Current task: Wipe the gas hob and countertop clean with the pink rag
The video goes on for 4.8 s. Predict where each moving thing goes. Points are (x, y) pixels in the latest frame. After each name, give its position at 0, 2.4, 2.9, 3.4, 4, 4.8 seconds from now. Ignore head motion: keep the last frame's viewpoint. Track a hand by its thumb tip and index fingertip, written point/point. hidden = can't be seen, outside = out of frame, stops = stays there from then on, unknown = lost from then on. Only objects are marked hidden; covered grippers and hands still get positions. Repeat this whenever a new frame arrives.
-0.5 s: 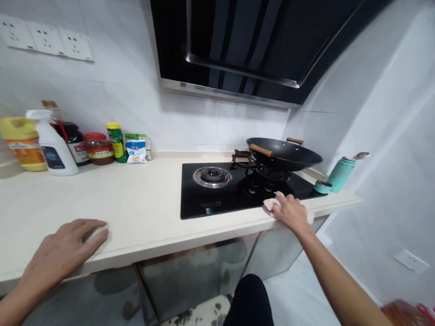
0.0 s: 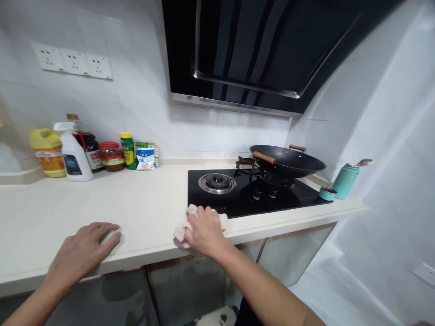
pink rag: (197, 225) (250, 184) (266, 190) (285, 196) (237, 208) (189, 211)
left hand: (116, 233)/(116, 231) (111, 238)/(109, 237) (110, 234)/(109, 237) (115, 234)/(112, 235) (114, 234)/(115, 233) (119, 237)/(123, 230)
right hand: (186, 230)/(190, 222) (262, 193)/(262, 190) unknown

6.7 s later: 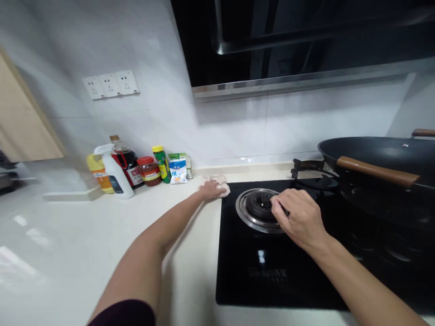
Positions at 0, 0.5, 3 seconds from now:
pink rag: (216, 211) (196, 288) (150, 201)
right hand: (275, 200)/(275, 208) (278, 201)/(278, 210) (255, 228)/(258, 230)

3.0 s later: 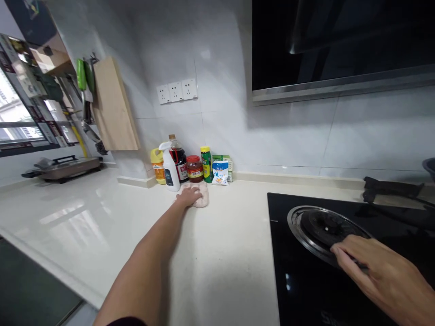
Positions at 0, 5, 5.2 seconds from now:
pink rag: (195, 195) outside outside
left hand: (202, 195)/(198, 189) outside/(203, 325) outside
right hand: (335, 255)/(335, 258) outside outside

